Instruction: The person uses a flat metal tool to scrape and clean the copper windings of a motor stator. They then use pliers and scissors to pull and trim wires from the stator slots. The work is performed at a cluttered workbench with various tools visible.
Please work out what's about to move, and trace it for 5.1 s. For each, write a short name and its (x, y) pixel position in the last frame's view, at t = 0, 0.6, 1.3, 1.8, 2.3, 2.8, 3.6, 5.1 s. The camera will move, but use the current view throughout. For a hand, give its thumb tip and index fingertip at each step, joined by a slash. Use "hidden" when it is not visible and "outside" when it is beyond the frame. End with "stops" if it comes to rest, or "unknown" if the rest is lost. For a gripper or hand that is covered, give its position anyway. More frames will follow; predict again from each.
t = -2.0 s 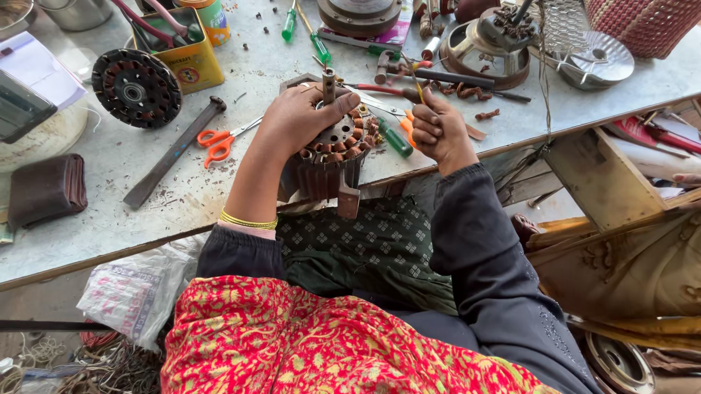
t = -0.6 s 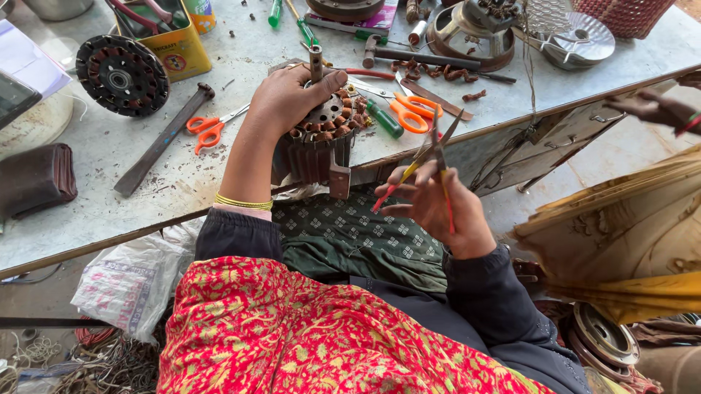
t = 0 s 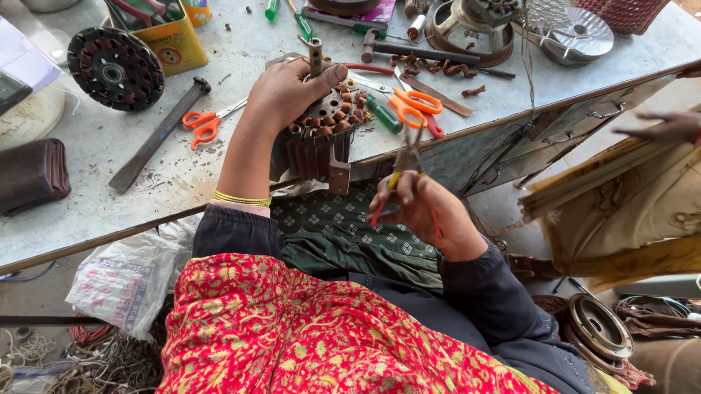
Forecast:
pliers with red and yellow handles: (410, 166) (366, 177) (384, 161) (381, 163) (379, 158) (378, 153) (378, 154) (377, 147)
right hand: (427, 179)/(414, 203) (376, 191)/(362, 196) (377, 181)/(388, 186) (400, 204)/(375, 175) (404, 186)/(383, 159) (402, 169)/(384, 173) (390, 173)/(377, 177) (375, 161)/(379, 175)

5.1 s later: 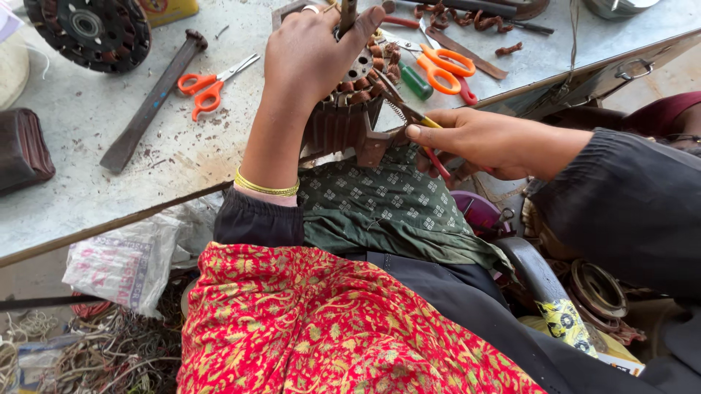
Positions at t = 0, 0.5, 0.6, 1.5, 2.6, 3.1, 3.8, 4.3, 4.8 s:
pliers with red and yellow handles: (410, 114) (409, 115) (411, 115) (401, 116) (390, 118) (388, 117) (395, 117) (401, 114) (406, 111)
motor stator with copper windings and shaft: (349, 72) (349, 73) (350, 71) (337, 65) (338, 68) (328, 66) (327, 69) (330, 74) (341, 67)
left hand: (380, 21)/(343, 28) (380, 23)/(344, 29) (380, 22)/(344, 30) (369, 13)/(334, 29) (371, 15)/(336, 36) (358, 12)/(316, 49) (357, 13)/(302, 58) (355, 18)/(315, 49) (373, 20)/(326, 47)
right hand: (408, 131)/(408, 147) (404, 138)/(422, 163) (405, 140)/(423, 164) (398, 139)/(401, 160) (384, 135)/(400, 156) (403, 152)/(384, 136) (412, 140)/(394, 152) (408, 139)/(397, 145) (412, 137)/(415, 149)

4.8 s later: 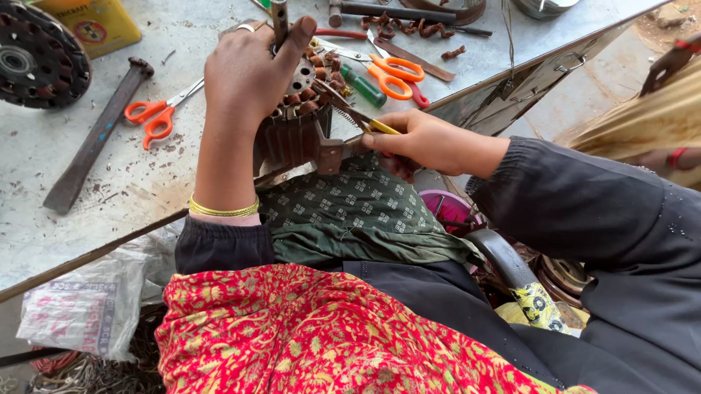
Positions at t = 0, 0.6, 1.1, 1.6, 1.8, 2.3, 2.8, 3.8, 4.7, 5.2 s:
pliers with red and yellow handles: (359, 117) (359, 117) (367, 127) (362, 133) (356, 131) (341, 128) (336, 143) (343, 129) (346, 132) (338, 141)
motor stator with copper windings and shaft: (291, 81) (296, 83) (301, 85) (301, 84) (291, 87) (275, 94) (274, 89) (287, 82) stops
left hand: (314, 34)/(276, 63) (316, 32)/(280, 54) (326, 34)/(297, 39) (320, 38)/(299, 27) (309, 36)/(280, 40) (292, 50)/(277, 55) (287, 44)/(287, 36) (282, 25)/(276, 40) (289, 26)/(283, 40) (295, 36)/(286, 38)
right hand: (367, 142)/(373, 152) (363, 128)/(381, 162) (357, 152)/(372, 163) (356, 149)/(367, 158) (353, 152)/(365, 161) (344, 145)/(359, 170) (329, 168)/(338, 163) (342, 144)/(343, 170) (346, 155)/(347, 157) (349, 173)/(334, 157)

